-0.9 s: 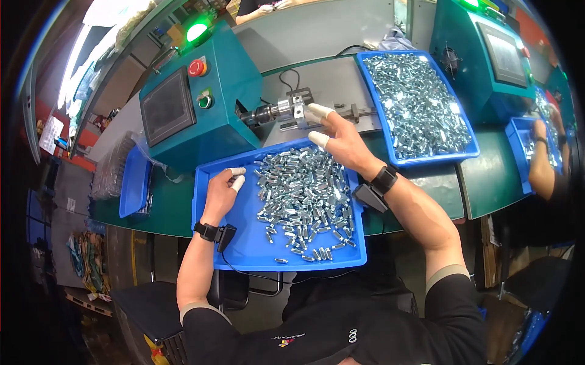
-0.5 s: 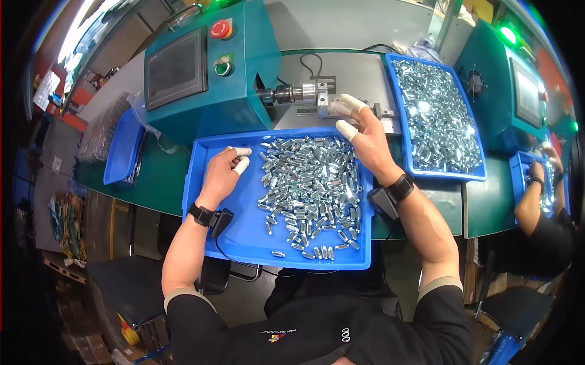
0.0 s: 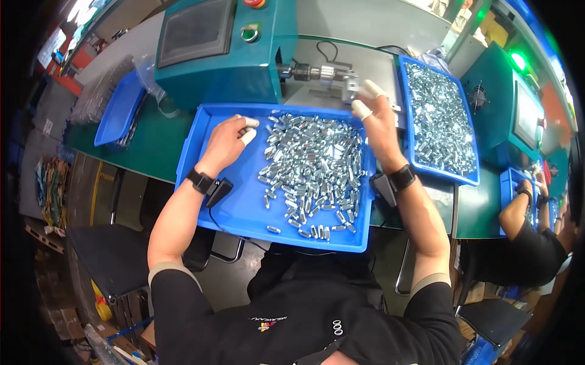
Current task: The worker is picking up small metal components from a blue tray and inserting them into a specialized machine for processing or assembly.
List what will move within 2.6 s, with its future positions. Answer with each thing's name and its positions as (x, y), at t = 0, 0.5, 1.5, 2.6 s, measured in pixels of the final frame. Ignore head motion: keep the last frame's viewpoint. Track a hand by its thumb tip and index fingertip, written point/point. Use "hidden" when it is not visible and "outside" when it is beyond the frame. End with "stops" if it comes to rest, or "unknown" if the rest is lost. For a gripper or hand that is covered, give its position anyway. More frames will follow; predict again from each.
metal sliding clamp fixture: (350, 87) (341, 79) (354, 81) (354, 81)
left hand: (252, 133)/(255, 125) (251, 135)/(254, 127) (256, 144)/(258, 134) (269, 139)/(269, 130)
right hand: (354, 102)/(365, 81) (347, 76)/(365, 64) (383, 113)/(391, 95) (354, 144)/(357, 125)

